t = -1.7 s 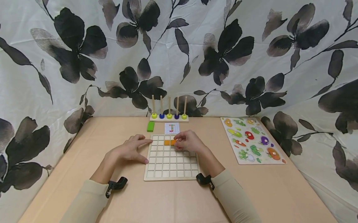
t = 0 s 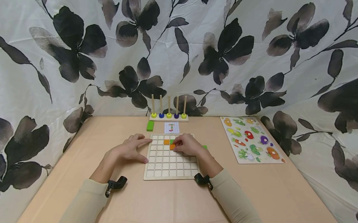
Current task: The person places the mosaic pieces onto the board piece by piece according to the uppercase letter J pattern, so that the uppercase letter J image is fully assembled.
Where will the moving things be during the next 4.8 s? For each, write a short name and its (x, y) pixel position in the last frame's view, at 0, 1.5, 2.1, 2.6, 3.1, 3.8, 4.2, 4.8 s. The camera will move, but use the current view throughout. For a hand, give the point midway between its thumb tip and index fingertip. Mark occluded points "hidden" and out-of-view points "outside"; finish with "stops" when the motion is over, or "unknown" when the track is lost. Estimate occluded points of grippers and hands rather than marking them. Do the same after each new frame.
right hand: (171, 149) (175, 140) (185, 135) (193, 136) (198, 137) (201, 143) (202, 147) (202, 148)

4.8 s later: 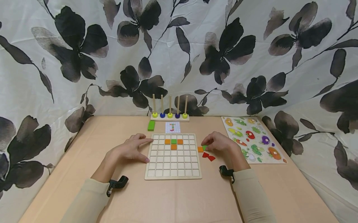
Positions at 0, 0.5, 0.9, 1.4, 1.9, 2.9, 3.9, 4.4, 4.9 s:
green square tile: (205, 148) (205, 148) (205, 148) (205, 148) (204, 145) (192, 139) (179, 144) (175, 149) (176, 151)
right hand: (203, 148) (203, 149) (202, 148) (203, 148) (203, 142) (191, 139) (178, 146) (174, 151) (174, 154)

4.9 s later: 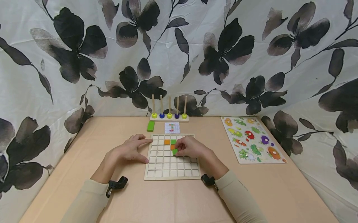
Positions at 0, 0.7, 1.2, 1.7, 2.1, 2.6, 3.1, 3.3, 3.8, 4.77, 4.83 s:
right hand: (174, 154) (173, 155) (172, 155) (172, 155) (172, 154) (177, 144) (183, 139) (186, 138) (191, 138) (197, 146) (197, 147)

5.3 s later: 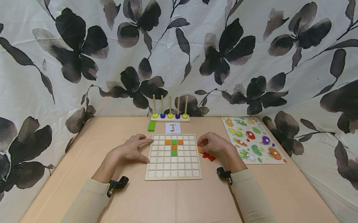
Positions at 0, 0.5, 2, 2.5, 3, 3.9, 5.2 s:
orange square tile: (200, 150) (200, 150) (201, 149) (198, 145) (194, 144) (183, 147) (175, 159)
right hand: (198, 150) (198, 150) (198, 148) (196, 144) (193, 145) (183, 149) (174, 161)

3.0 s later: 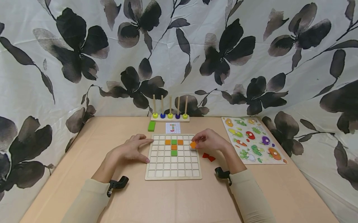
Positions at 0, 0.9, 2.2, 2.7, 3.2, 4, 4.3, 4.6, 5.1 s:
orange square tile: (194, 144) (183, 147) (175, 159) stops
right hand: (193, 145) (183, 149) (174, 161) (174, 161) (173, 161) (173, 162) (173, 162) (173, 162) (174, 158)

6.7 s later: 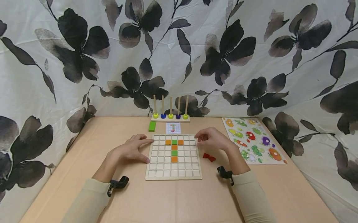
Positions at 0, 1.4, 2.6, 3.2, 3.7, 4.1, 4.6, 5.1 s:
red mosaic piece: (206, 155) (205, 156) (205, 156) (204, 155) (202, 151) (196, 148) (191, 148) (183, 152)
right hand: (196, 142) (204, 156) (203, 156) (202, 155) (201, 151) (195, 148) (189, 149) (181, 153)

